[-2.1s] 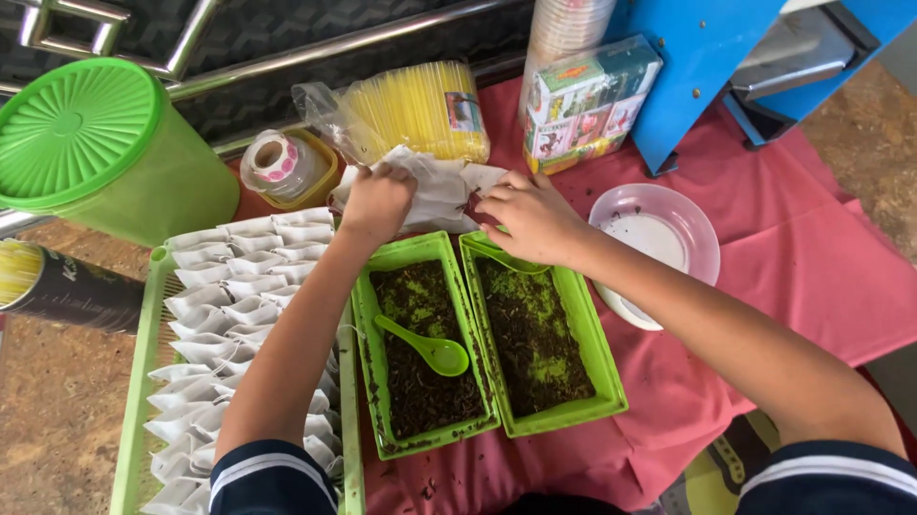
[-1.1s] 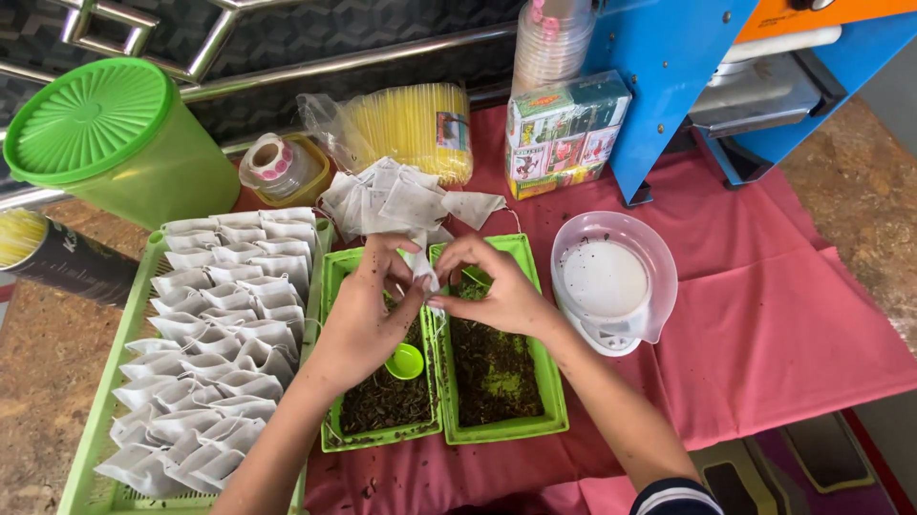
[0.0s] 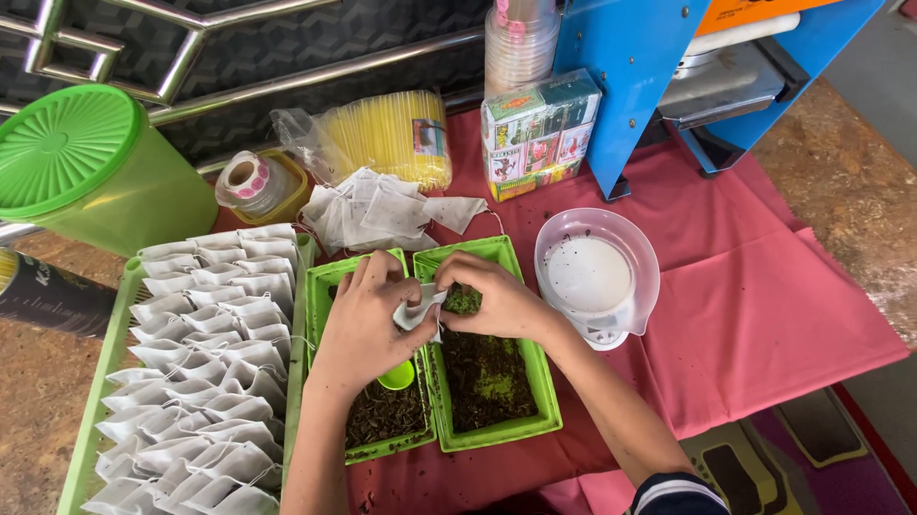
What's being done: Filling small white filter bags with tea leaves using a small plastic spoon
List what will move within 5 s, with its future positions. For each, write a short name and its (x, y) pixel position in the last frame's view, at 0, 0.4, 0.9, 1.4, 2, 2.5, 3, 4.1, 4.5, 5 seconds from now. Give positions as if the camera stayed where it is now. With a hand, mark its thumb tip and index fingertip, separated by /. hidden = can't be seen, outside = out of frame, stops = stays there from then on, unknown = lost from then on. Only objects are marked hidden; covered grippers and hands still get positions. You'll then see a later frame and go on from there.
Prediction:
white filter bag: (421, 308) (421, 310) (422, 301) (428, 304) (413, 313) (344, 274) (304, 256) (305, 263) (311, 273) (326, 288)
green plastic spoon: (394, 372) (394, 372) (394, 372) (394, 372) (394, 372) (394, 372) (379, 320) (373, 374) (380, 371) (419, 297)
left hand: (434, 315)/(409, 314) (417, 305)/(412, 293) (399, 293)/(408, 252) (407, 304)/(409, 295) (393, 302)/(394, 299) (327, 271)/(324, 272) (282, 261)/(277, 256) (275, 268)/(273, 247) (285, 277)/(292, 265) (304, 288)/(312, 276)
right hand: (440, 314)/(440, 293) (449, 303)/(436, 285) (446, 295)/(448, 287) (451, 295)/(456, 281) (442, 305)/(440, 300) (359, 360)/(373, 335) (363, 315)/(355, 296) (354, 377)/(342, 365) (359, 360)/(352, 355) (406, 288)/(400, 283)

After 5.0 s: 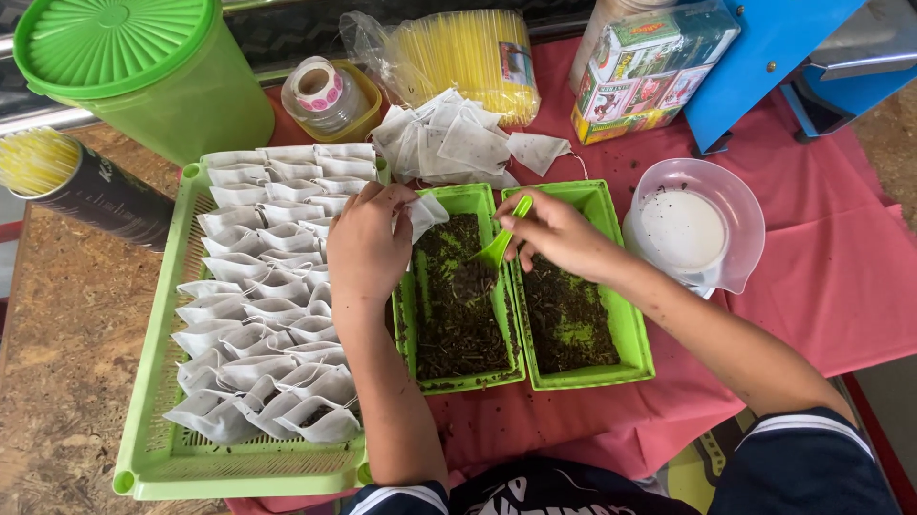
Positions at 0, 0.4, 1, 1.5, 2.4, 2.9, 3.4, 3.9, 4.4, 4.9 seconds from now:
white filter bag: (426, 216) (427, 229) (431, 240) (438, 237) (445, 245) (453, 240) (434, 228) (422, 206) (427, 211) (430, 231)
green plastic spoon: (500, 239) (499, 196) (485, 185) (484, 181) (477, 198) (486, 232) (516, 178) (481, 317) (475, 312) (506, 214)
left hand: (403, 213)/(412, 202) (408, 224)/(417, 213) (427, 215)/(436, 203) (453, 236)/(440, 186) (469, 237)/(448, 160) (476, 240)/(476, 169) (457, 221)/(448, 164) (436, 206)/(426, 163) (442, 207)/(433, 165) (444, 242)/(442, 205)
right hand: (513, 225)/(502, 220) (518, 164)/(510, 163) (506, 156)/(500, 151) (508, 151)/(504, 146) (505, 211)/(478, 203) (505, 241)/(478, 237) (560, 176)/(546, 164) (495, 315)/(474, 300) (491, 291)/(478, 286) (535, 183)/(525, 178)

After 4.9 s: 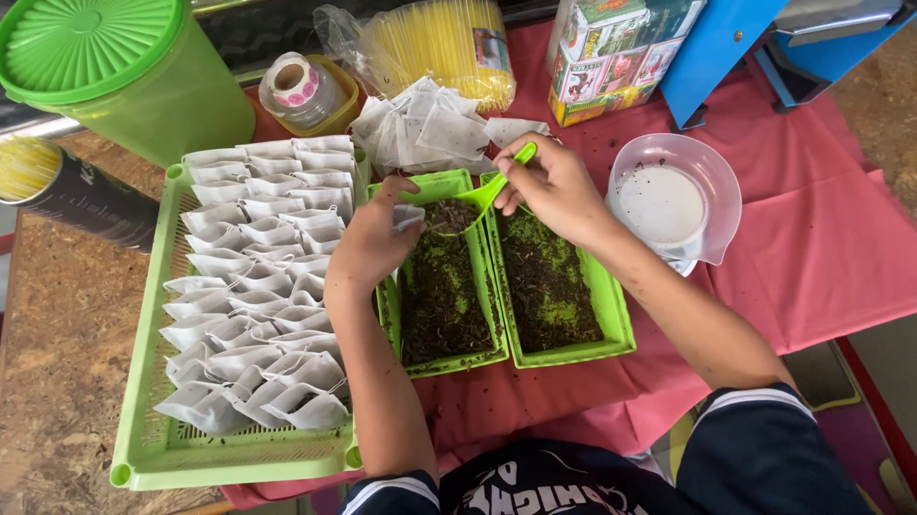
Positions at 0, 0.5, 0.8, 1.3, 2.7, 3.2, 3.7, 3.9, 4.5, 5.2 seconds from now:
white filter bag: (407, 219) (404, 246) (441, 257) (449, 256) (421, 251) (415, 236) (439, 241) (435, 240) (437, 253) (437, 265)
green plastic spoon: (479, 197) (470, 202) (451, 202) (500, 216) (478, 219) (446, 297) (453, 294) (462, 281) (491, 241) (495, 219)
left hand: (421, 229)/(417, 193) (412, 274)/(381, 211) (417, 268)/(401, 241) (439, 259)/(438, 246) (420, 256)/(405, 214) (402, 237)/(405, 203) (415, 248)/(412, 233) (423, 247)/(419, 226) (430, 254)/(425, 244) (427, 256)/(426, 249)
right hand: (504, 164)/(494, 160) (495, 180)/(486, 177) (468, 181)/(462, 174) (525, 196)/(517, 191) (505, 218)/(487, 203) (460, 290)/(444, 285) (458, 278)/(446, 270) (476, 257)/(462, 249) (516, 209)/(496, 195) (526, 197)/(511, 184)

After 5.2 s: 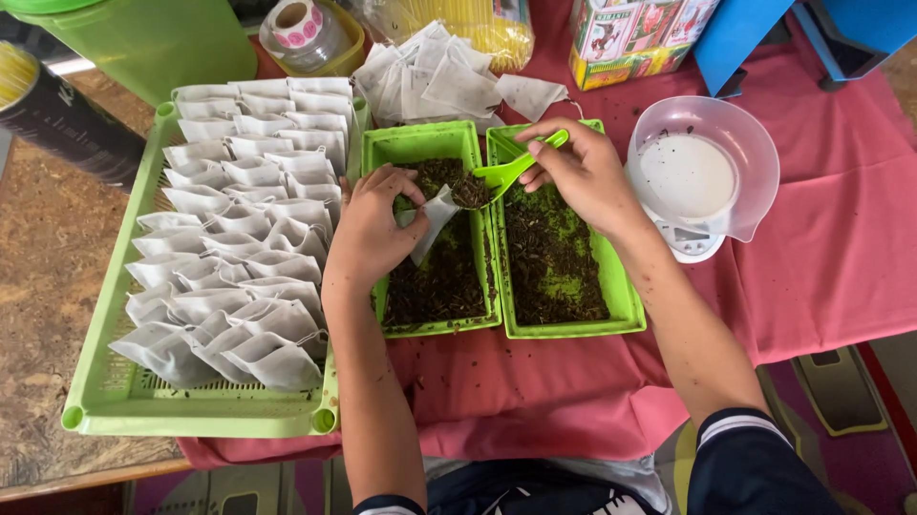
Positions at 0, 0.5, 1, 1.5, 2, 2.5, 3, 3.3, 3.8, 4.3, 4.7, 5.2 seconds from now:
white filter bag: (433, 222) (437, 225) (431, 217) (428, 197) (401, 158) (413, 177) (427, 185) (427, 189) (425, 200) (437, 208) (434, 200) (432, 190)
green plastic spoon: (500, 173) (481, 185) (475, 178) (474, 152) (510, 119) (468, 226) (468, 273) (464, 244) (495, 163) (490, 161) (491, 144) (469, 257)
left hand: (422, 210)/(422, 203) (431, 211)/(431, 193) (426, 199)/(417, 197) (401, 181)/(399, 180) (358, 159)/(360, 149) (379, 160)/(384, 160) (400, 168)/(404, 167) (400, 174)/(405, 170) (403, 181)/(406, 178) (412, 188)/(416, 185) (401, 181)/(405, 180) (395, 176)/(399, 174)
right hand: (537, 148)/(520, 133) (506, 180)/(484, 167) (502, 191)/(473, 163) (511, 182)/(487, 147) (555, 135)/(537, 97) (493, 225)/(467, 213) (487, 266)/(473, 253) (499, 220)/(481, 215) (547, 141)/(527, 139) (528, 158)/(508, 144) (542, 158)/(519, 135) (501, 215)/(482, 182)

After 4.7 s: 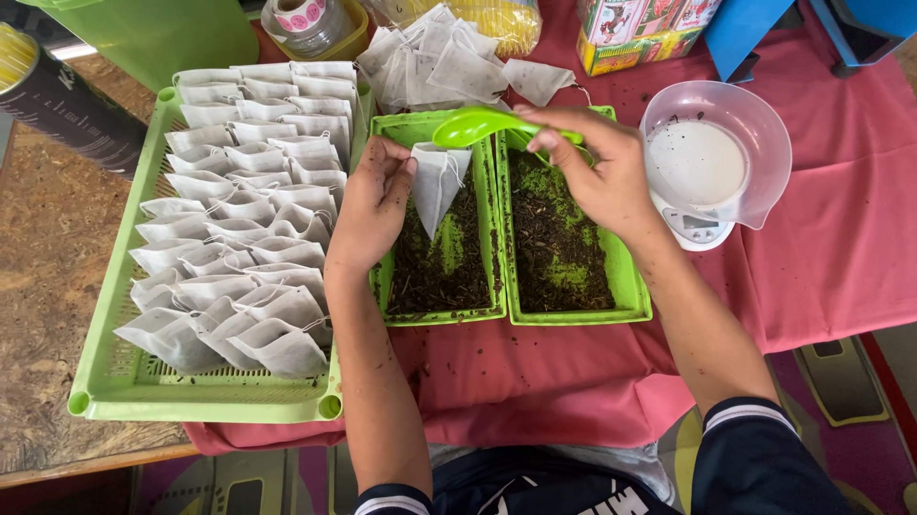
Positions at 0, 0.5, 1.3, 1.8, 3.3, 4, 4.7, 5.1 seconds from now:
white filter bag: (437, 183) (435, 172) (492, 207) (493, 189) (496, 186) (483, 191) (509, 183) (500, 184)
green plastic spoon: (496, 123) (472, 239) (442, 254) stops
left hand: (403, 163)/(407, 162) (398, 157)/(401, 155) (465, 198)/(463, 188) (455, 190)/(452, 183) (452, 182)/(449, 178) (449, 173)/(442, 172) (489, 193)/(472, 158) (478, 180)/(461, 143)
right hand: (547, 137)/(524, 114) (505, 197)/(485, 163) (511, 194)/(509, 184) (522, 171)/(517, 170) (532, 164)/(525, 159) (532, 164)/(532, 153) (526, 169)/(525, 162) (526, 169)/(520, 164)

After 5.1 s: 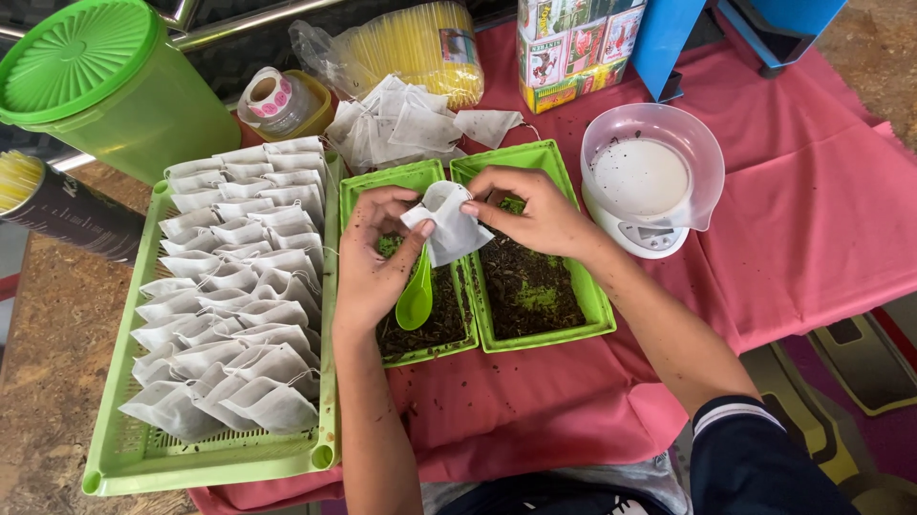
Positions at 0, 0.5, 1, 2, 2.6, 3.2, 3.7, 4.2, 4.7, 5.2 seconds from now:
white filter bag: (449, 223) (407, 268) (160, 436) (69, 390) (98, 270) (68, 299) (196, 426) (202, 433) (211, 429) (212, 425)
left hand: (428, 223)/(407, 193) (371, 273)/(355, 241) (112, 436)/(83, 434) (9, 407)/outside (38, 261)/(24, 252) outside (165, 427)/(157, 406) (172, 441)/(168, 416) (220, 448)/(182, 415) (228, 443)/(186, 417)
right hand: (471, 206)/(463, 203) (443, 249)/(444, 244) (209, 409)/(213, 396) (107, 345)/(119, 335) (108, 226)/(100, 219) (84, 255)/(70, 258) (215, 415)/(217, 408) (229, 417)/(212, 393) (290, 418)/(286, 407) (287, 417)/(289, 418)

